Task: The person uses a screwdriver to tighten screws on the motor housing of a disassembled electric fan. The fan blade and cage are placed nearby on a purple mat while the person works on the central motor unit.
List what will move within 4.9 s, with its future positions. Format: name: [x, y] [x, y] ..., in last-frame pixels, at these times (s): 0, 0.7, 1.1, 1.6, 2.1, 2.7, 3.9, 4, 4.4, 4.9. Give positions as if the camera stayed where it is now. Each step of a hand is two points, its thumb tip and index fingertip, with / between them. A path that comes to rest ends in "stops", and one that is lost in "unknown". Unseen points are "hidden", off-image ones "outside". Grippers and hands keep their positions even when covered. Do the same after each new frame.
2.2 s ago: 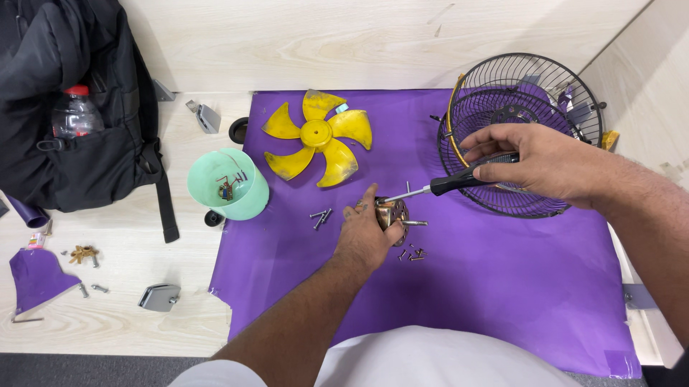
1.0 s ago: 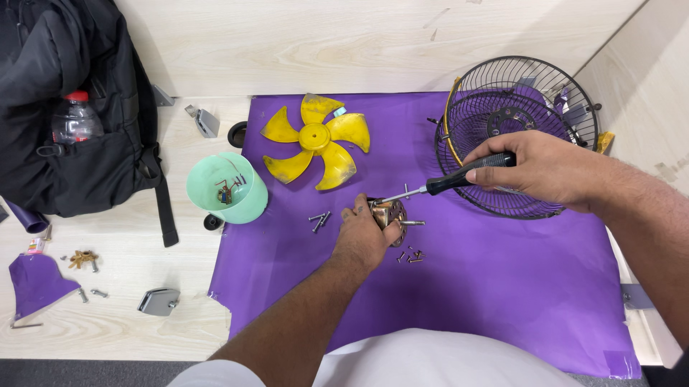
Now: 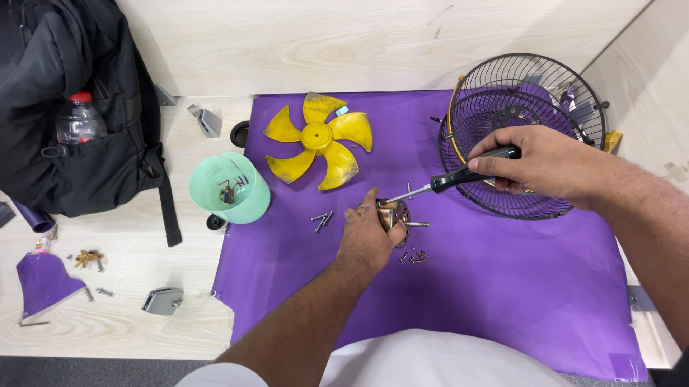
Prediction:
right hand: [468, 165]/[476, 168] [476, 157]/[477, 163] [472, 161]/[474, 168] [470, 167]/[472, 163] [470, 142]/[473, 169] [473, 170]/[472, 159] [470, 150]/[474, 179] [474, 154]/[473, 173] [469, 162]/[468, 171] [468, 163]/[465, 175]

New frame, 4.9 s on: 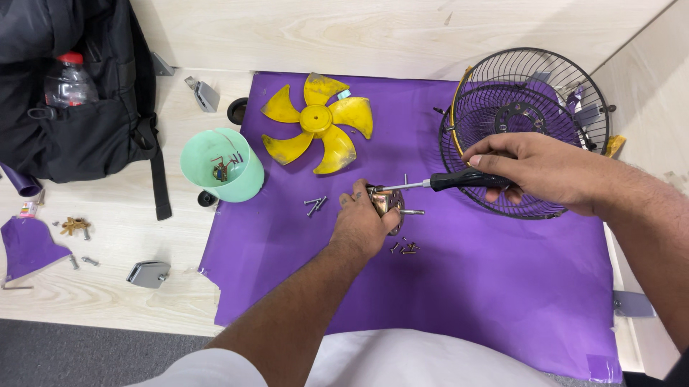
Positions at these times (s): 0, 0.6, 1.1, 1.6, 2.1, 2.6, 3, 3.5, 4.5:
left hand: [396, 216]/[359, 184] [397, 217]/[361, 190] [397, 216]/[361, 186] [395, 220]/[373, 184] stops
right hand: [469, 157]/[464, 169] [472, 153]/[467, 160] [468, 160]/[469, 155] [467, 166]/[474, 158] [467, 157]/[473, 155] [478, 150]/[476, 158] [477, 138]/[476, 167] [467, 161]/[474, 159] [472, 168]/[477, 162]

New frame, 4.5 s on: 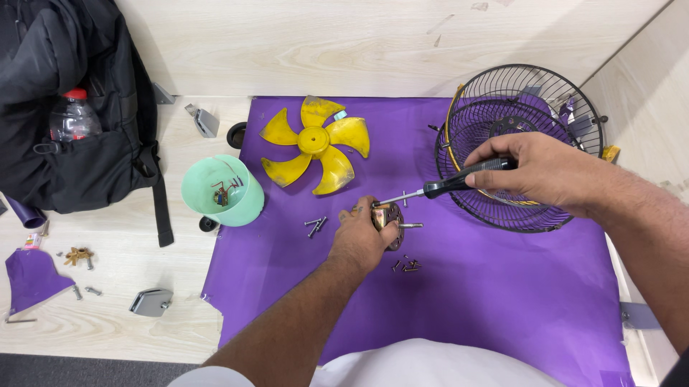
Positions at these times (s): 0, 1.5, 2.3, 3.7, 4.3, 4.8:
left hand: [395, 227]/[371, 200] [392, 228]/[369, 201] [392, 229]/[369, 202] [391, 227]/[358, 202] stops
right hand: [465, 181]/[470, 175] [465, 166]/[467, 183] [463, 179]/[464, 165] [464, 180]/[469, 171] [463, 179]/[468, 172] [463, 160]/[461, 167]

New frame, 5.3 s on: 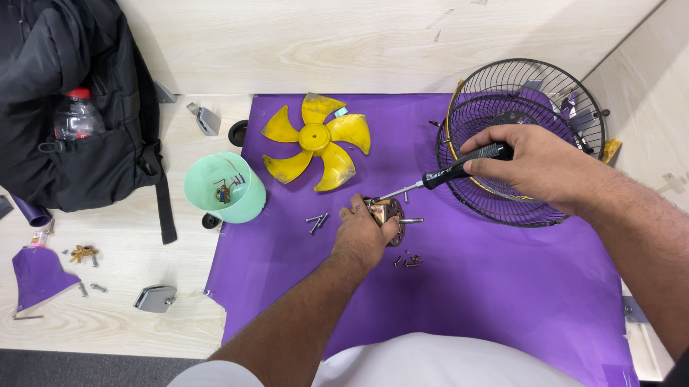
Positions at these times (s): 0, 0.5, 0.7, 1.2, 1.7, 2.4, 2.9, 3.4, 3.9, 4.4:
left hand: [393, 223]/[355, 198] [395, 223]/[371, 193] stops
right hand: [468, 171]/[468, 160] [469, 153]/[467, 168] [465, 165]/[463, 165] [460, 167]/[468, 162] [463, 169]/[470, 167] [468, 151]/[474, 168] [460, 153]/[472, 179] [458, 169]/[460, 165] [458, 170]/[461, 163] [460, 159]/[461, 160]

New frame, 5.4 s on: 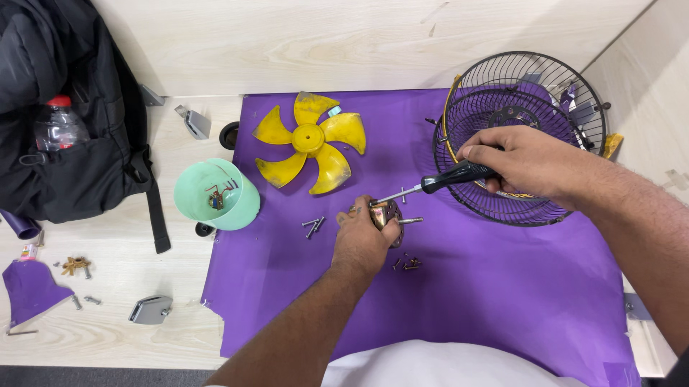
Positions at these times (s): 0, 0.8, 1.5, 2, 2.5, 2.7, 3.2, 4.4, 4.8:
right hand: [461, 149]/[462, 171] [458, 167]/[459, 156] [463, 186]/[464, 176] [464, 171]/[466, 169] [462, 192]/[455, 178] [468, 168]/[459, 173] [474, 164]/[472, 184] [465, 173]/[465, 180] [459, 170]/[459, 176]

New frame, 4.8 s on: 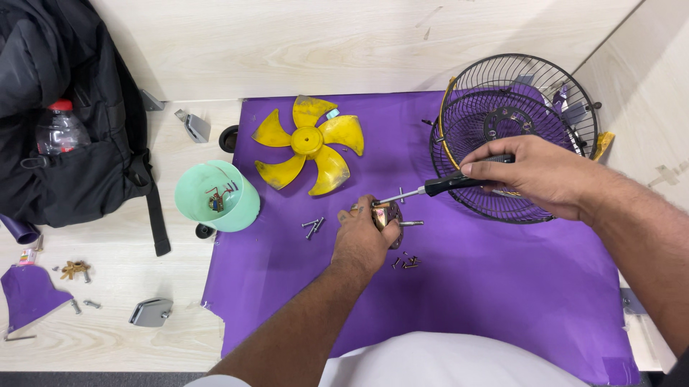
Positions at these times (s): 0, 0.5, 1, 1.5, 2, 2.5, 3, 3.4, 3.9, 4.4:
left hand: [393, 227]/[366, 201] [391, 226]/[366, 203] [391, 227]/[366, 201] [392, 225]/[354, 202] stops
right hand: [459, 169]/[458, 175] [457, 174]/[461, 189] [458, 184]/[460, 180] [461, 162]/[466, 194] [455, 174]/[456, 182] [469, 152]/[456, 181] [461, 154]/[468, 185] [465, 181]/[460, 164] [462, 159]/[457, 174] [460, 156]/[463, 176]

